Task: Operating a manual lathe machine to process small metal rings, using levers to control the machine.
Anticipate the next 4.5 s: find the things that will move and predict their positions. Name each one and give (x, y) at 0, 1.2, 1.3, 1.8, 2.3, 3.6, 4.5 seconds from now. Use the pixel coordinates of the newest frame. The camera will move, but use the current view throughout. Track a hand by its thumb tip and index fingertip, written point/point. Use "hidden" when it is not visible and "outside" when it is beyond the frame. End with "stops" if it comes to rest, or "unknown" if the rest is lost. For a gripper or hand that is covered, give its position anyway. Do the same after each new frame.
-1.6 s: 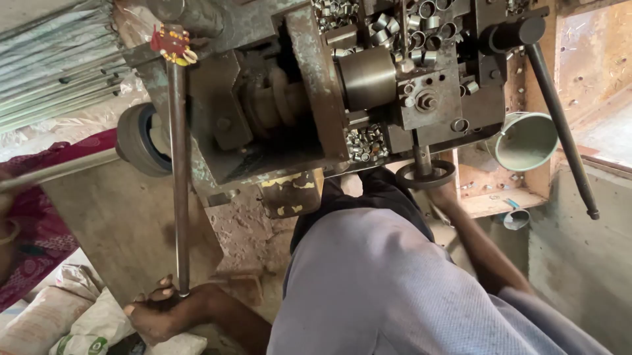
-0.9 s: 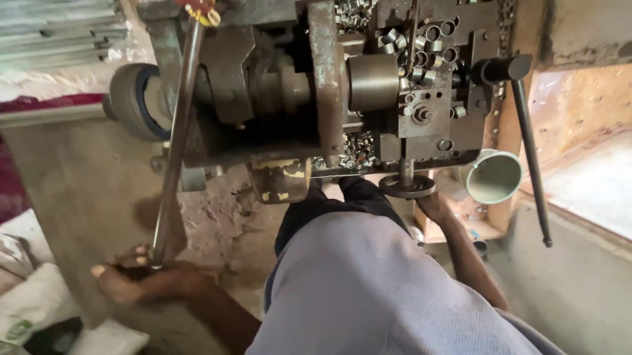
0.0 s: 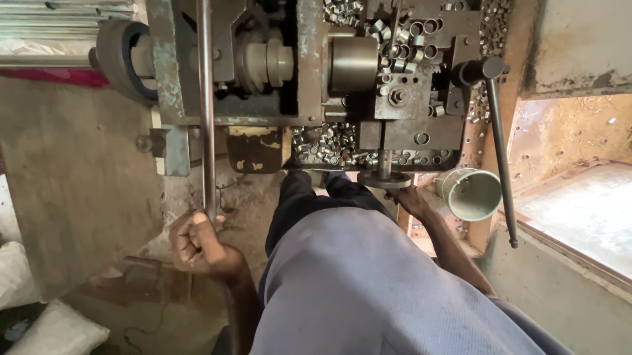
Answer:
long steel collet lever: (207, 113) (143, 112) (143, 113) (156, 118) (165, 111) (156, 97) (163, 97)
cross-slide handwheel: (384, 178) (371, 188) (372, 189) (379, 191) (376, 182) (374, 174) (374, 174)
left hand: (195, 216)/(202, 216) (50, 249)/(74, 220) (44, 252)/(66, 225) (66, 248)/(86, 232) (129, 230)/(114, 223) (106, 217)/(122, 211) (109, 221)/(130, 211)
right hand: (389, 187)/(389, 194) (378, 194)/(376, 191) (377, 195)/(376, 194) (374, 192)/(369, 188) (382, 200)/(389, 203) (395, 142)/(410, 124) (427, 113)/(420, 102)

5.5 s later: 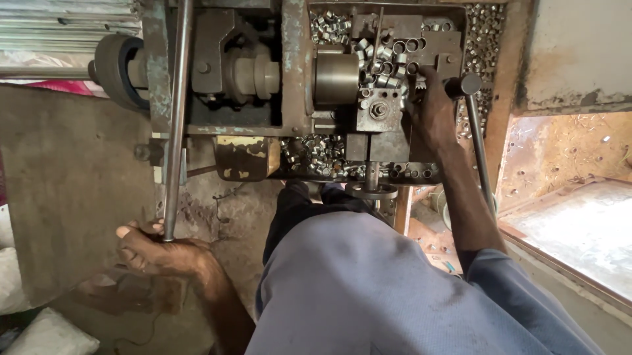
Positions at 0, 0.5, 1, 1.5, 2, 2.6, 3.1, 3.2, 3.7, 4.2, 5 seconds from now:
long steel collet lever: (179, 116) (181, 122) (180, 126) (180, 126) (180, 124) (172, 125) (175, 141) (174, 143) (174, 142) (167, 128) (179, 125)
dark carriage lever with round hub: (480, 153) (480, 153) (480, 153) (480, 153) (480, 153) (480, 153) (480, 153) (480, 153) (434, 87) (448, 98) (447, 100)
left hand: (118, 233)/(141, 227) (126, 232)/(151, 239) (123, 235)/(154, 245) (124, 236)/(151, 240) (126, 234)/(153, 239) (116, 233)/(143, 233) (124, 236)/(146, 234) (122, 237)/(144, 235) (96, 241)/(136, 227) (65, 252)/(93, 244) (132, 234)/(113, 235)
right hand: (409, 103)/(424, 69) (403, 88)/(404, 52) (409, 100)/(399, 73) (410, 126)/(406, 108) (381, 74)/(369, 52) (371, 59)/(365, 52) (373, 63)/(368, 54) (389, 64)/(389, 53) (445, 88)/(467, 90) (451, 99)/(470, 90) (446, 101)/(467, 94)

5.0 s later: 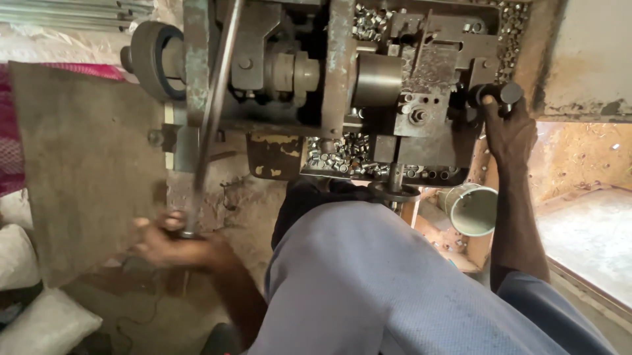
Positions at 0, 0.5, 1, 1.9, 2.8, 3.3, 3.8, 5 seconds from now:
long steel collet lever: (214, 110) (185, 110) (213, 121) (195, 112) (210, 114) (218, 107) (214, 109) (246, 190)
dark carriage lever with round hub: (510, 99) (507, 99) (495, 97) (501, 97) (511, 100) (510, 98) (503, 99) (525, 250)
left hand: (166, 224)/(147, 224) (65, 215)/(63, 208) (146, 225)/(134, 216) (105, 215)/(105, 207) (178, 228)/(177, 223) (243, 219)/(218, 197) (237, 218)/(216, 200) (255, 235)/(242, 200)
right hand: (485, 98)/(504, 91) (478, 105)/(501, 93) (474, 102)/(497, 91) (477, 101)/(495, 90) (489, 94)/(494, 98) (487, 97)/(493, 106) (482, 98)/(485, 112) (404, 290)/(403, 287)

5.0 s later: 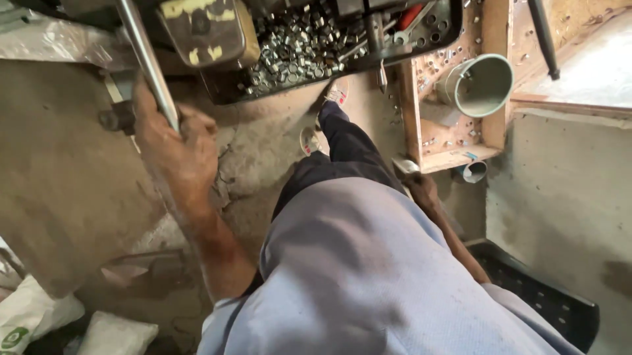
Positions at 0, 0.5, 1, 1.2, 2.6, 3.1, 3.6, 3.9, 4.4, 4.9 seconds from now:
long steel collet lever: (141, 49) (153, 62) (33, 196) outside (34, 106) outside outside outside outside outside
cross-slide handwheel: (378, 56) (378, 56) (378, 56) (378, 56) (378, 56) (368, 82) (374, 61) (366, 61) (360, 66) (370, 74)
left hand: (185, 118)/(143, 67) (180, 104)/(141, 47) (107, 198)/(65, 176) (132, 261)/(97, 218) (103, 195)/(88, 201) (155, 80)/(136, 67) (145, 113)/(130, 96) outside outside outside
right hand: (410, 178)/(409, 175) (412, 187)/(405, 187) (382, 143)/(393, 128) (327, 157)/(342, 137) (371, 134)/(368, 120) (364, 103)/(372, 94) (349, 68)/(350, 65) (349, 61)/(350, 61) (344, 63)/(348, 68) (330, 76)/(336, 85)

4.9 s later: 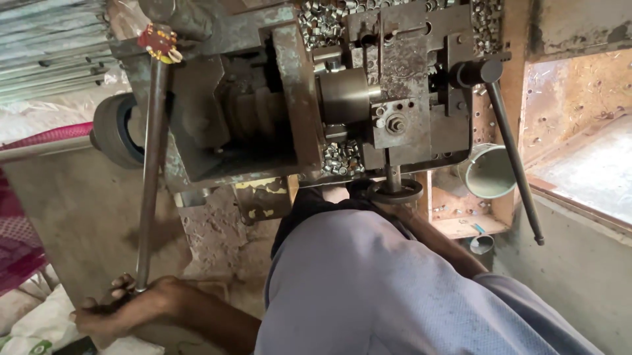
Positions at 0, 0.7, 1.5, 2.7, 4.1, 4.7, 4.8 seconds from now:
long steel collet lever: (151, 173) (152, 174) (151, 175) (153, 172) (168, 173) (154, 174) (155, 175)
left hand: (76, 315)/(89, 297) (78, 319)/(93, 291) (75, 318)/(95, 293) (81, 315)/(105, 295) (115, 313)/(122, 299) (80, 317)/(99, 297) (80, 317)/(100, 297)
right hand: (360, 195)/(365, 196) (415, 199)/(409, 200) (425, 193)/(402, 199) (453, 181)/(426, 203) (396, 194)/(383, 192) (406, 201)/(401, 195) (386, 206)/(383, 201)

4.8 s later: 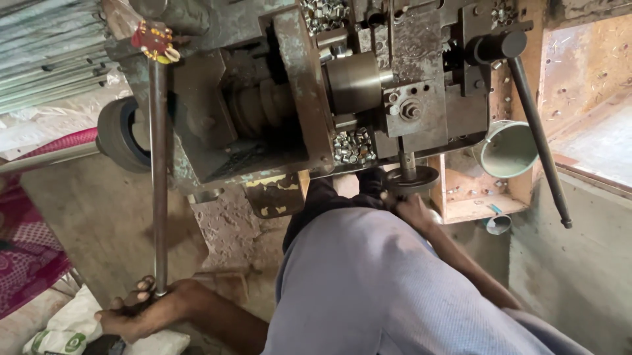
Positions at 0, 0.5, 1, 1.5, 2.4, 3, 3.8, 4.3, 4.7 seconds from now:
left hand: (99, 320)/(117, 300) (98, 323)/(118, 300) (99, 319)/(121, 299) (115, 324)/(116, 296) (95, 320)/(115, 301) (96, 322)/(113, 299) (98, 321)/(121, 300) (106, 320)/(113, 294) (124, 314)/(148, 299)
right hand: (396, 193)/(393, 188) (456, 169)/(437, 192) (459, 165)/(437, 188) (391, 181)/(392, 188) (415, 188)/(408, 195) (453, 171)/(429, 192) (420, 176)/(410, 192) (396, 199)/(395, 203) (399, 182)/(388, 182)

